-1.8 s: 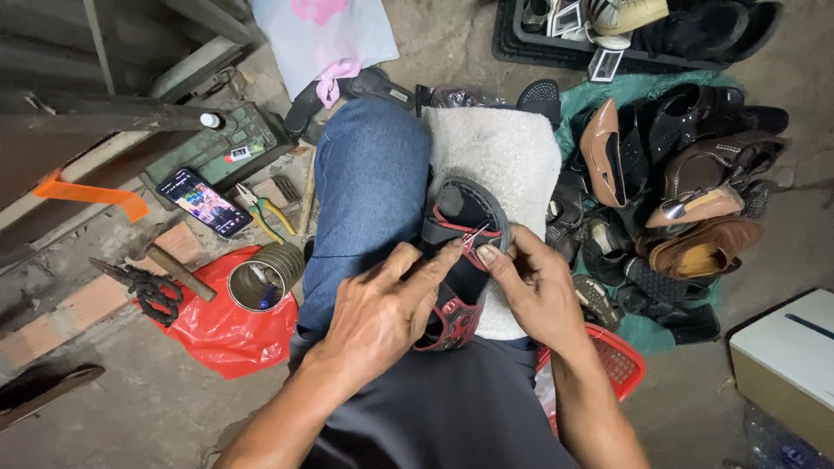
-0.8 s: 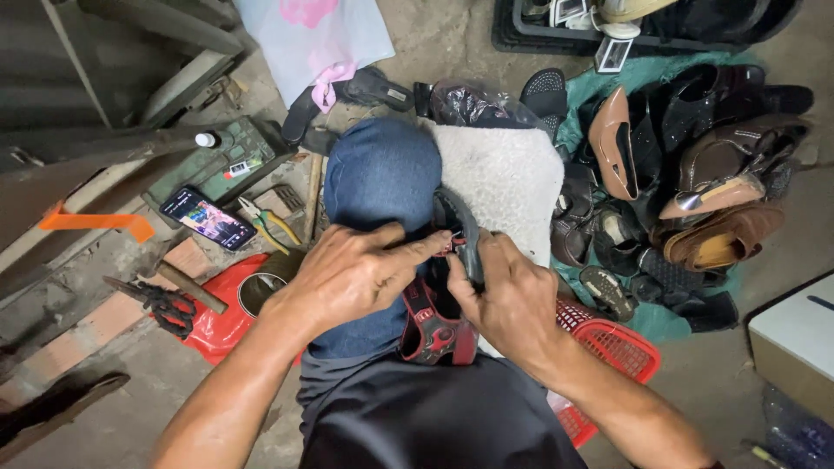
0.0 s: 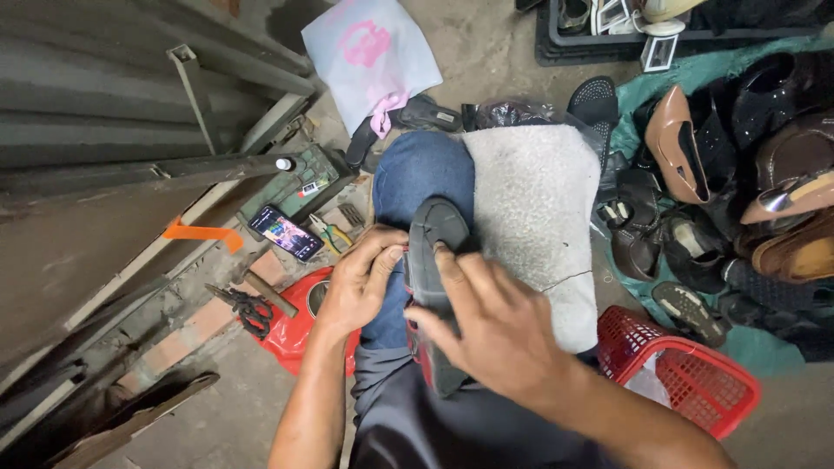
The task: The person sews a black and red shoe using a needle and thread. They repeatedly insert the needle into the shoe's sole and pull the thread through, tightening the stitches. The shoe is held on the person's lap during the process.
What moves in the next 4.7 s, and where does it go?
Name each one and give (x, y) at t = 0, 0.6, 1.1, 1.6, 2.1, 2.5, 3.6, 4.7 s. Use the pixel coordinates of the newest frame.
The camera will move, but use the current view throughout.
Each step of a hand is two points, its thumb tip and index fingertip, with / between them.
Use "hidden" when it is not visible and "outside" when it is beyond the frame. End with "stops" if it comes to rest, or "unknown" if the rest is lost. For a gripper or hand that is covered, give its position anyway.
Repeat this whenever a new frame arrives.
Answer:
black and red sandal: (437, 294) (464, 288) (456, 291) (455, 287) (459, 288) (462, 285) (464, 270) (476, 270)
sewing awl needle: (485, 226) (488, 225) hidden hidden hidden hidden hidden (444, 275)
black thread: (560, 281) hidden hidden hidden hidden hidden (437, 220) hidden
left hand: (397, 251)/(408, 240) (460, 242)/(469, 227) (470, 243)/(451, 242) (469, 241)/(452, 240) (473, 244)/(456, 233) (480, 241)/(449, 227) (402, 220)/(406, 221) (443, 257)/(417, 282)
right hand: (405, 315)/(441, 255) (506, 230)/(499, 202) (568, 262)/(555, 258) (512, 241)/(503, 212) (528, 254)/(502, 212) (553, 243)/(484, 215) (562, 265)/(549, 270) (486, 253)/(514, 234)

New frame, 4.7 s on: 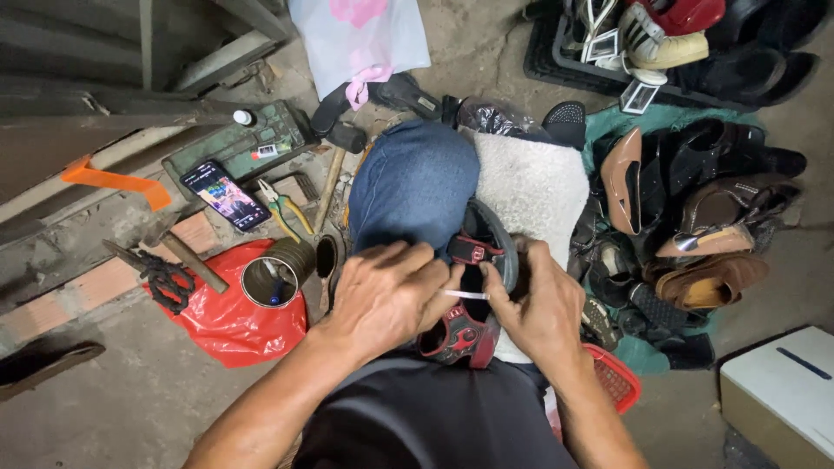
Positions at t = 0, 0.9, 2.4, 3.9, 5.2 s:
black and red sandal: (476, 284) (476, 292) (478, 278) (493, 287) (478, 316)
sewing awl needle: (461, 293) hidden (446, 267) (503, 276) (488, 329)
black thread: hidden (408, 270) (542, 245) hidden (407, 270)
left hand: (465, 276)/(427, 296) (400, 308)/(401, 309) (447, 263)/(454, 250) (479, 285)/(508, 267) (447, 379)/(485, 336)
right hand: (485, 267)/(515, 253) (483, 277)/(525, 256) (616, 260)/(624, 252) (482, 299)/(506, 276) (496, 321)/(506, 282)

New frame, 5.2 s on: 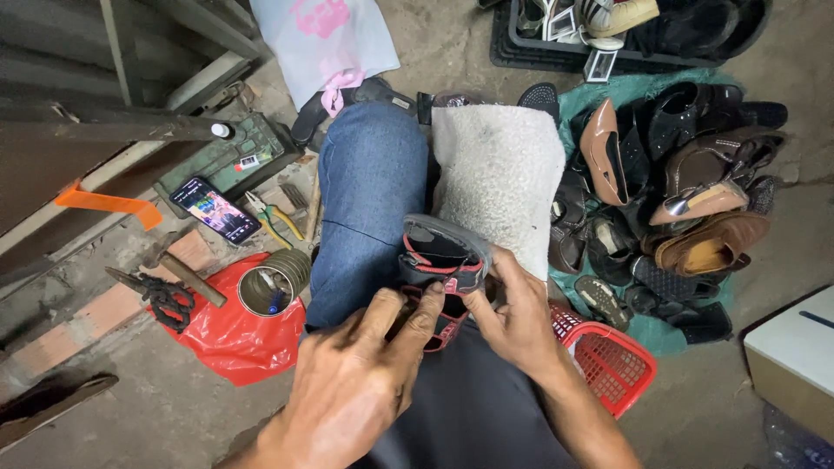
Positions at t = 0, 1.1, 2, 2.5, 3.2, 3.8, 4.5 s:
black and red sandal: (440, 276) (460, 260) (417, 259) (402, 277) (431, 285) (416, 291) (415, 287)
sewing awl needle: (444, 281) (456, 220) hidden hidden hidden (438, 219) (440, 217)
black thread: (358, 231) (358, 231) (358, 231) (358, 231) (394, 227) (428, 225) (460, 203)
left hand: (411, 336)/(440, 286) (415, 236)/(452, 227) (388, 209)/(404, 203) (373, 224)/(386, 214) (438, 239)/(427, 226) (404, 248)/(423, 221) (411, 246)/(428, 218)
right hand: (463, 282)/(469, 243) (467, 263)/(483, 238) (409, 275)/(446, 214) (538, 202)/(553, 178) (488, 232)/(483, 199) (477, 233)/(470, 209) (507, 196)/(510, 199)

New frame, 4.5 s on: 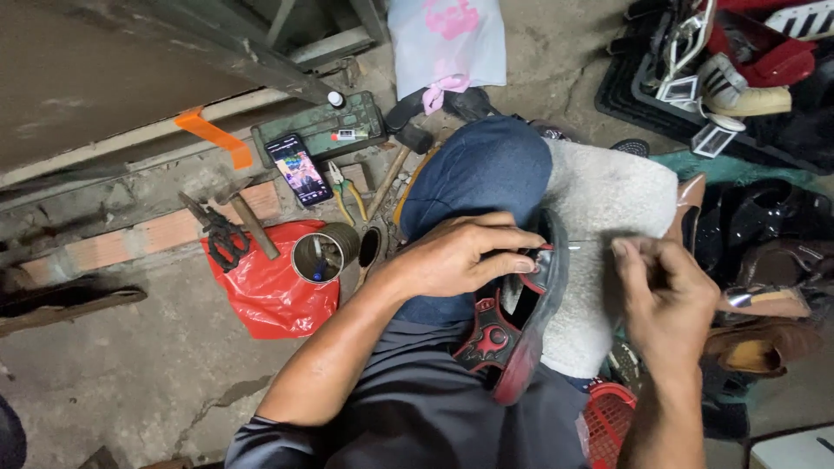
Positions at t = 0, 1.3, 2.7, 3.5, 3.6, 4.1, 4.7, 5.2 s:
black and red sandal: (521, 306) (546, 293) (547, 278) (547, 278) (547, 278) (538, 281) stops
sewing awl needle: (563, 248) (581, 247) (445, 227) (494, 219) (496, 238) (510, 245) (525, 252) hidden
black thread: (593, 241) (601, 252) (504, 222) (641, 228) (643, 227) hidden hidden (465, 221)
left hand: (529, 266)/(545, 244) (550, 258)/(553, 246) (467, 242)/(417, 219) (512, 238)/(482, 227) (515, 255)/(517, 237) (529, 247)/(512, 244) (481, 246)/(520, 219) (322, 223)/(328, 224)
right hand: (621, 245)/(622, 248) (594, 280)/(587, 243) (618, 284)/(598, 252) (604, 252)/(603, 242) (604, 252)/(607, 226) (558, 287)/(578, 256) stops

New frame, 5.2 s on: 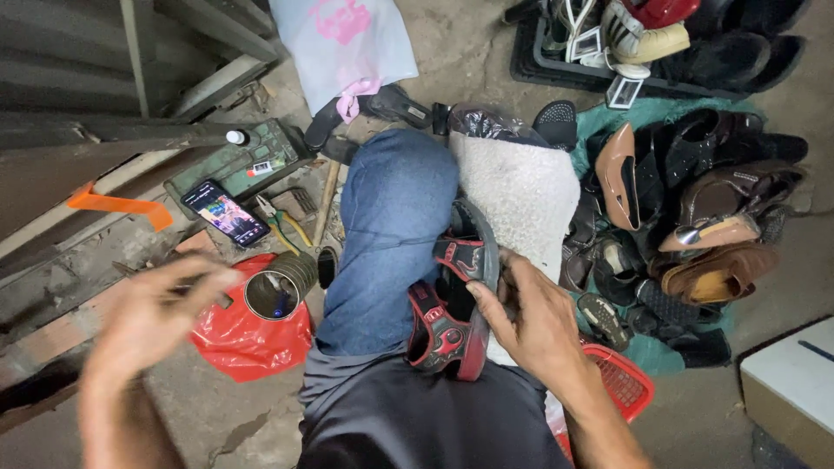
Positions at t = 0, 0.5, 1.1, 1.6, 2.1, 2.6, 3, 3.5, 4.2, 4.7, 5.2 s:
black and red sandal: (459, 290) (455, 295) (455, 295) (458, 295) (461, 292) (471, 298) (505, 300) (520, 303) (546, 301) (558, 302) (562, 299)
sewing awl needle: hidden hidden hidden (469, 248) (470, 246) (479, 260) (479, 270) (479, 286) hidden hidden hidden
black thread: (384, 238) (518, 246) (484, 264) (489, 255) (517, 263) (462, 256) (421, 250) (370, 244) stops
left hand: (231, 282)/(243, 278) (130, 281)/(132, 293) (427, 253)/(430, 258) (445, 249)/(449, 248) (438, 278)/(464, 238) (487, 278)/(472, 239) (465, 274)/(465, 224) (455, 316)/(472, 295) (447, 259)/(479, 244) (464, 248)/(472, 260) (473, 244)/(473, 260)
right hand: (477, 291)/(491, 253) (640, 242)/(642, 270) (524, 270)/(521, 273) (583, 250)/(575, 273) (570, 283)/(567, 298) (482, 349)/(539, 318) (523, 330)/(555, 309) (548, 327)/(571, 310) (558, 372)/(596, 301) (571, 374)/(601, 290) (580, 372)/(609, 286)

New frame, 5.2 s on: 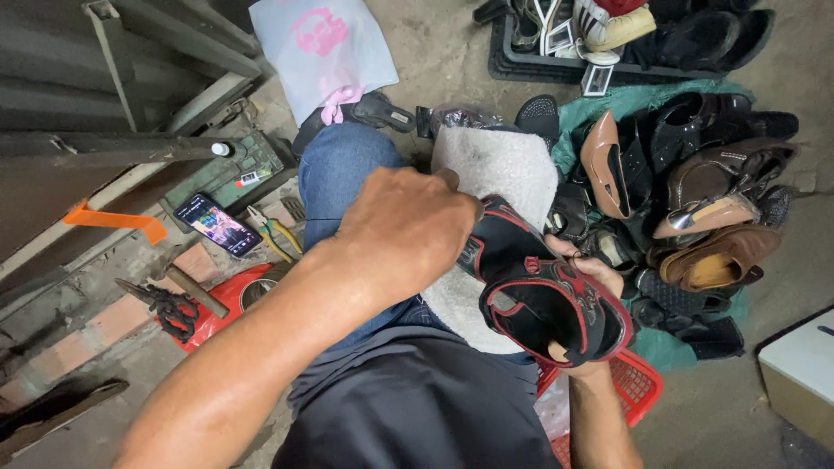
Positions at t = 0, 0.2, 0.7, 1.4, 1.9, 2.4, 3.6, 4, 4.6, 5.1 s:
black and red sandal: (537, 281) (540, 280) (547, 277) (406, 307) (448, 294) (451, 297) (419, 300) (417, 303) (439, 293) (439, 303)
left hand: (437, 227)/(440, 245) (441, 228)/(443, 245) (464, 231)/(461, 254) (362, 256)/(368, 242) (411, 233)/(416, 223) (419, 238)/(416, 238) (393, 229)/(362, 248) (387, 231)/(356, 247) (411, 231)/(403, 241) (403, 227)/(389, 244)
right hand: (551, 349)/(578, 262) (552, 343)/(579, 259) (514, 323)/(584, 246) (435, 305)/(426, 288) (451, 295)/(466, 269) (470, 309)/(471, 278) (440, 308)/(439, 283) (449, 309)/(447, 286) (463, 295)/(458, 271) (462, 300)/(456, 279)

